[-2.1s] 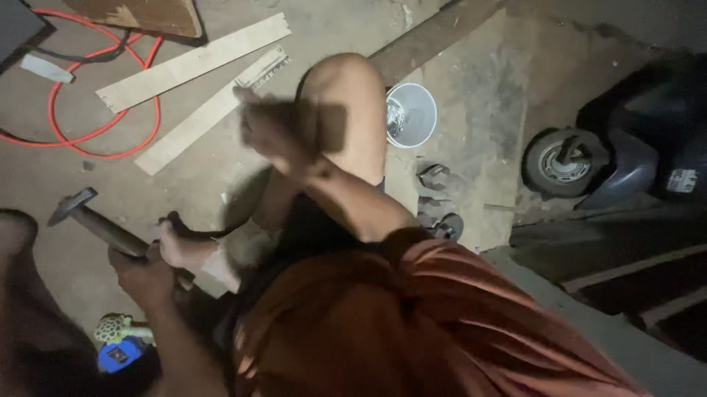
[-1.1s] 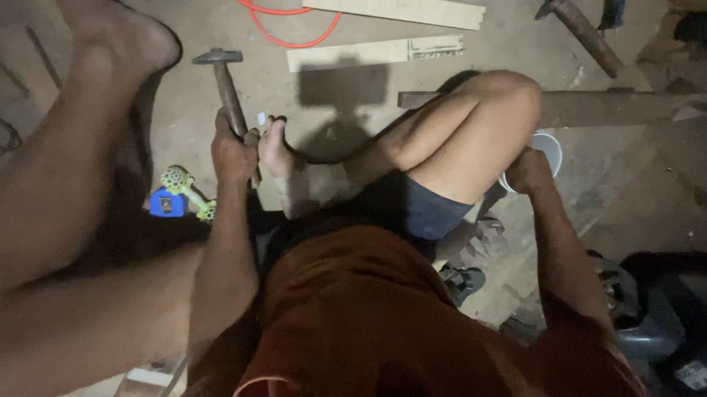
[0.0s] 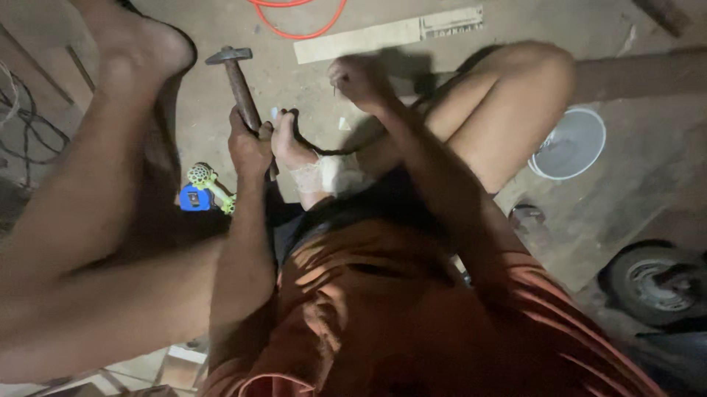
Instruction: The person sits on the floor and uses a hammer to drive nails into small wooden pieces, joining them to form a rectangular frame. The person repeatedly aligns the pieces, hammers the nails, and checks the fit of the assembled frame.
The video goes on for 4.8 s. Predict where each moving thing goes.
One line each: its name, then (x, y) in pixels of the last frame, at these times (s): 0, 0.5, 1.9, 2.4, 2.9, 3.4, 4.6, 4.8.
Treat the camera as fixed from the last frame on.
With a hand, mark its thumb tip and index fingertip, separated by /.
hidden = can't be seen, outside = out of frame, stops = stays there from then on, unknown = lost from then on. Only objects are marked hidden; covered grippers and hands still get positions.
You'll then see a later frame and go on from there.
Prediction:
wooden-handled hammer: (243, 99) (241, 101) (243, 98) (247, 96) (243, 84) (233, 93) (251, 91) (270, 90)
small metal nail: (335, 88) (337, 61) (312, 81) (310, 57) (290, 35) (286, 45) (294, 48) (295, 49)
left hand: (267, 125)/(242, 107) (264, 126)/(239, 107) (267, 122)/(239, 101) (270, 122)/(241, 102) (279, 116)/(246, 101) (252, 104)/(227, 100) (271, 140)/(250, 105) (277, 136)/(257, 105)
right hand: (330, 78)/(328, 73) (340, 63)/(339, 63) (319, 89)/(320, 88) (310, 53)/(306, 51) (286, 27)/(285, 21) (283, 36)/(282, 30) (293, 43)/(278, 12) (290, 46)/(277, 16)

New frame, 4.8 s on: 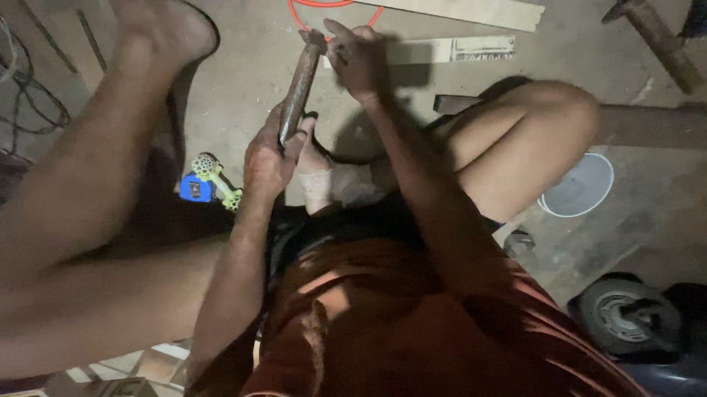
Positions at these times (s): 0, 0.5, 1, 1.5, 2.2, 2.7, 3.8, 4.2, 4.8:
wooden-handled hammer: (300, 88) (300, 78) (288, 75) (294, 72) (265, 94) (262, 87) (267, 85) (267, 65) (266, 63)
left hand: (301, 136)/(284, 102) (296, 126)/(274, 91) (288, 123)/(263, 91) (289, 122)/(267, 88) (275, 129)/(257, 119) (279, 121)/(268, 108) (288, 119)/(270, 106) (302, 113)/(285, 96) (308, 120)/(280, 100)
right hand: (324, 44)/(317, 11) (322, 49)/(321, 16) (340, 47)/outside (341, 37)/outside (370, 103)/(383, 69) (546, 177)/(552, 172) (562, 168)/(571, 167) (630, 156)/(639, 147) (374, 63)/(372, 45)

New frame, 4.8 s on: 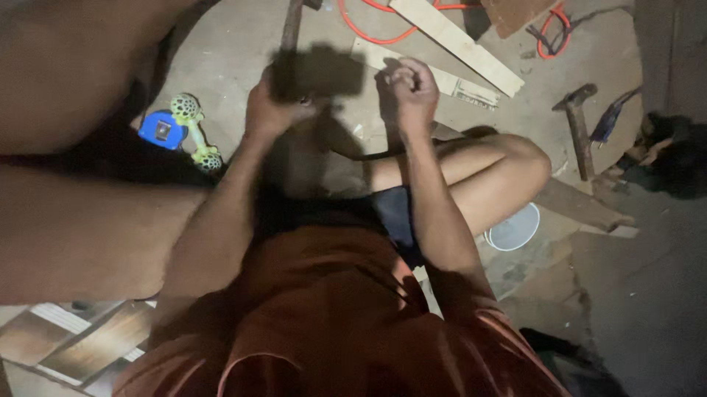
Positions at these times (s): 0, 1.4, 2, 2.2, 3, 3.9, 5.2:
wooden-handled hammer: (292, 28) (303, 49) (301, 45) (299, 33) (310, 69) (307, 71) (290, 61)
small metal nail: (391, 68) (361, 43) (357, 47) (361, 42) (359, 57) (366, 56) hidden
left hand: (315, 102)/(289, 71) (303, 81)/(289, 62) (308, 90)/(295, 74) (305, 91)/(302, 76) (312, 108)/(306, 71) (308, 108)/(302, 71) (297, 112)/(278, 103)
right hand: (397, 72)/(401, 55) (358, 34)/(367, 9) (358, 45)/(365, 14) (361, 42)/(364, 13) (359, 54)/(366, 25) (373, 48)/(382, 14) (362, 56)/(375, 18)

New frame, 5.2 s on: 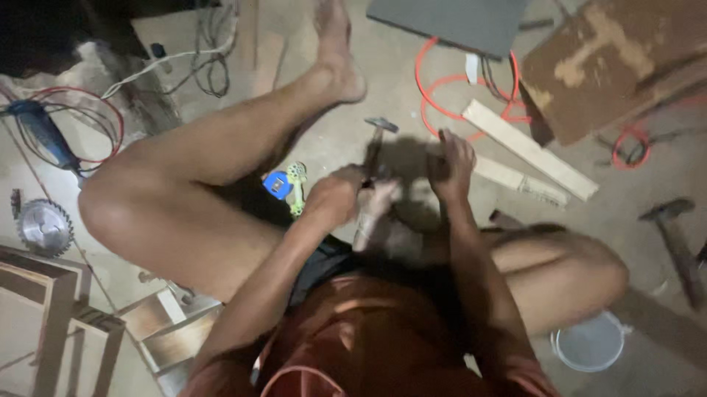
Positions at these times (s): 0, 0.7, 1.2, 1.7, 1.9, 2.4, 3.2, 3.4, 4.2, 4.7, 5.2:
pale wooden strip with printed lettering: (506, 176) hidden hidden (542, 180) (520, 175) (575, 200) (521, 207) (529, 248) (537, 266) (572, 260) (587, 275)
brown wooden strip: (267, 68) (267, 68) (267, 68) (267, 68) (267, 68) (267, 68) (239, 75) (270, 87) (467, 165) (463, 182) (456, 184)
left hand: (367, 192)/(355, 184) (207, 134)/(200, 128) (258, 134)/(251, 128) (266, 147)/(253, 151) (258, 177)/(252, 168) (263, 179)/(253, 172) (241, 90)/(233, 83) (244, 151)/(227, 124) (466, 187)/(472, 165) (477, 212)/(492, 171) (475, 215)/(492, 171)
right hand: (431, 156)/(444, 129) (442, 151)/(435, 123) (443, 150)/(436, 122) (457, 167)/(455, 138) (457, 167)/(454, 139) (499, 183)/(498, 136) (480, 214)/(491, 182) (484, 240)/(503, 208) (472, 223)/(503, 178) (485, 220)/(513, 172) (476, 221)/(502, 178)

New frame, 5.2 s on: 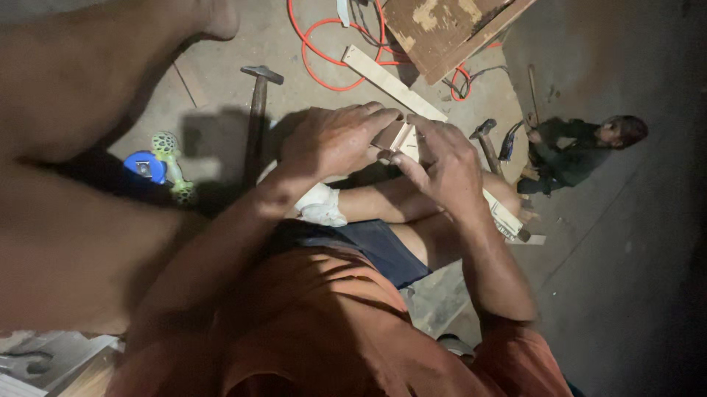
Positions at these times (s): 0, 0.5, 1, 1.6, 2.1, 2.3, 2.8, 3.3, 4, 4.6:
pale wooden strip with printed lettering: (464, 185) (458, 181) (448, 178) (440, 176) (444, 178) (444, 181) (447, 183) (447, 181) stops
brown wooden strip: (365, 130) (364, 129) (354, 124) (348, 127) (359, 132) (361, 130) (359, 130) (362, 128) (360, 128) (368, 125)
left hand: (388, 154)/(396, 113) (383, 153)/(400, 114) (384, 151)/(399, 113) (382, 154)/(396, 115) (398, 130)/(403, 129) (398, 133)/(402, 131) (398, 130)/(399, 136) (397, 127)/(404, 124) (408, 135)/(416, 121) (384, 108)/(388, 89)

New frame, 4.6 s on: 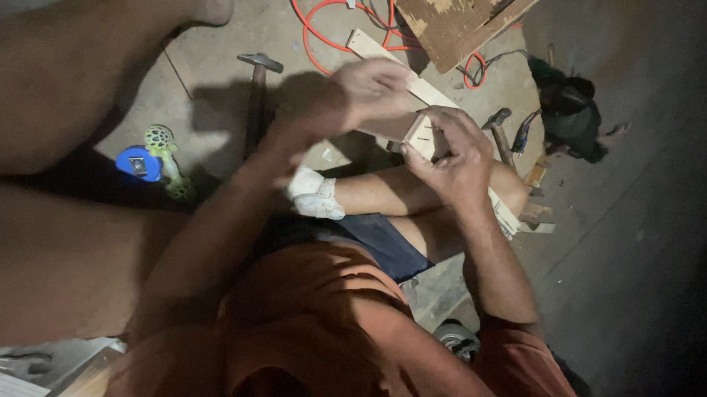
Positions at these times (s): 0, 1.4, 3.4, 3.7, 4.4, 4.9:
wooden-handled hammer: (256, 105) (320, 175) (356, 185) (311, 184) (347, 170) (366, 156)
pale wooden strip with printed lettering: (465, 182) (476, 195) stops
small metal nail: (426, 126) hidden hidden (402, 116) stops
small metal nail: (423, 139) hidden hidden (393, 131) stops
left hand: (394, 101)/(398, 79) (303, 260)/(285, 194) (342, 207)/(329, 149) (277, 256)/(273, 203) (319, 246)/(309, 185) (360, 272)/(354, 196)
right hand: (406, 149)/(425, 113) (390, 157)/(413, 108) (389, 152)/(406, 109) (392, 155)/(409, 107) (392, 150)/(412, 112) (390, 149)/(408, 108)

